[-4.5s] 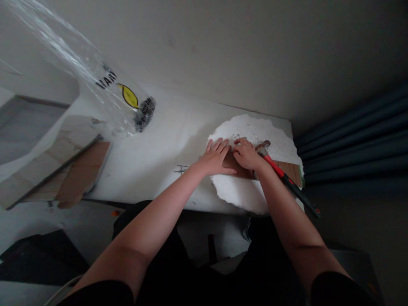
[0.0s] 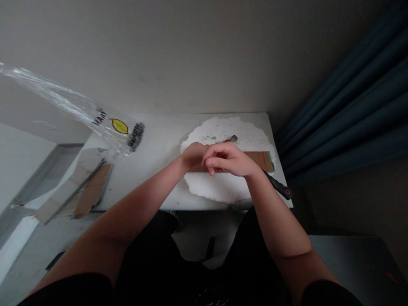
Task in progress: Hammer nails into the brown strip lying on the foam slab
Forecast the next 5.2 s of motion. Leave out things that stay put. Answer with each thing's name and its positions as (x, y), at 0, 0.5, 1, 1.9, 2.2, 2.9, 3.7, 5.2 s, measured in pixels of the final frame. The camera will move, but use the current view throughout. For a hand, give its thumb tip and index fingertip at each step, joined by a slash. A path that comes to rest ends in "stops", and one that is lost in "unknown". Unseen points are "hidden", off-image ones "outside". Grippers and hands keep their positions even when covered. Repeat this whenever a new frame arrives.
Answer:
right hand: (205, 162)/(206, 167) (217, 166)/(218, 169) (215, 171)/(222, 178) (214, 170)/(221, 177) stops

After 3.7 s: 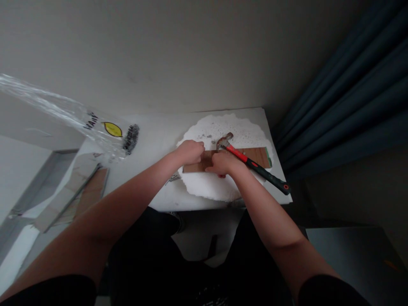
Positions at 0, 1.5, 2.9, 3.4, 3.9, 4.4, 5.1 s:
left hand: (199, 156)/(200, 153) (201, 157)/(201, 154) (200, 158)/(201, 154) (201, 156)/(201, 154) (199, 157)/(199, 156) (200, 157)/(200, 156) (194, 164)/(195, 153)
right hand: (207, 170)/(216, 174) (208, 170)/(215, 174) (207, 171)/(214, 172) (207, 171)/(214, 171) (208, 171)/(214, 172) (208, 171)/(213, 171) (200, 155)/(201, 156)

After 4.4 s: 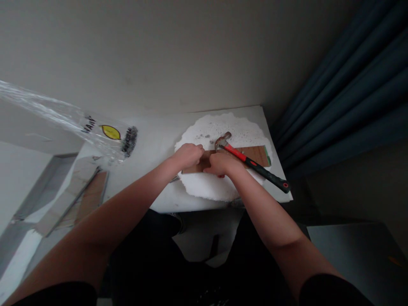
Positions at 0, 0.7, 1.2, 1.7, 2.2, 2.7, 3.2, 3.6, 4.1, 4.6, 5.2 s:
small metal nail: hidden hidden hidden hidden hidden hidden hidden hidden (193, 154) (180, 151) hidden
left hand: (198, 158)/(199, 156) (193, 164)/(194, 153) (191, 166)/(191, 156) (191, 166)/(191, 157) (191, 166)/(190, 157) (191, 167)/(191, 157) (191, 166)/(190, 157) (191, 166)/(191, 157) (192, 166)/(190, 157) (181, 156)/(183, 154) (161, 171)/(164, 172)
right hand: (206, 171)/(212, 171) (198, 156)/(199, 156) (195, 157)/(198, 158) (195, 156)/(198, 155) (196, 156)/(197, 155) (196, 157)/(197, 156) (196, 156)/(198, 157) (193, 156)/(195, 158) (195, 155)/(195, 159) (179, 154)/(182, 154) (196, 153)/(192, 157)

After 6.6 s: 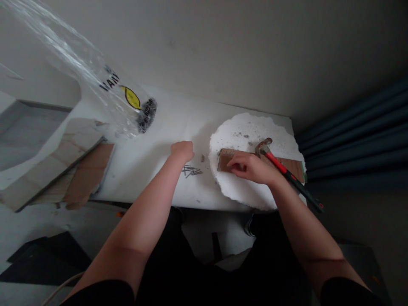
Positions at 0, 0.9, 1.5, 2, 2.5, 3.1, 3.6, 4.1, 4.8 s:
small metal nail: hidden hidden hidden hidden (235, 151) (238, 149) (223, 152) (193, 165) hidden
left hand: (193, 154)/(189, 149) (197, 155)/(193, 150) (198, 157)/(194, 151) (198, 158)/(194, 151) (199, 158)/(194, 152) (215, 141)/(215, 142) (219, 157)/(221, 155) (190, 170)/(192, 170) (195, 168)/(196, 164)
right hand: (234, 170)/(228, 169) (237, 155)/(236, 157) (237, 155)/(235, 156) (237, 155)/(236, 157) (237, 155)/(237, 157) (239, 148)/(239, 151) (228, 150)/(228, 152) (236, 152)/(235, 154) (234, 155)/(233, 157)

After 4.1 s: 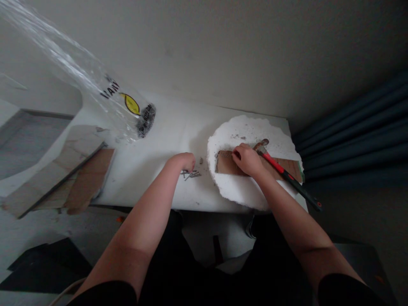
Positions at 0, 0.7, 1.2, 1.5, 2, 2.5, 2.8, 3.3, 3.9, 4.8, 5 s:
small metal nail: hidden hidden hidden hidden hidden (231, 153) (231, 152) (225, 152) (207, 149) hidden hidden
left hand: (190, 173)/(192, 173) (195, 171)/(196, 167) (196, 171)/(195, 166) (196, 171)/(196, 167) (197, 170)/(196, 166) (197, 170)/(195, 166) (197, 170)/(196, 165) (223, 154)/(223, 153) (206, 153)/(207, 152) (193, 171)/(195, 168) (194, 171)/(195, 166)

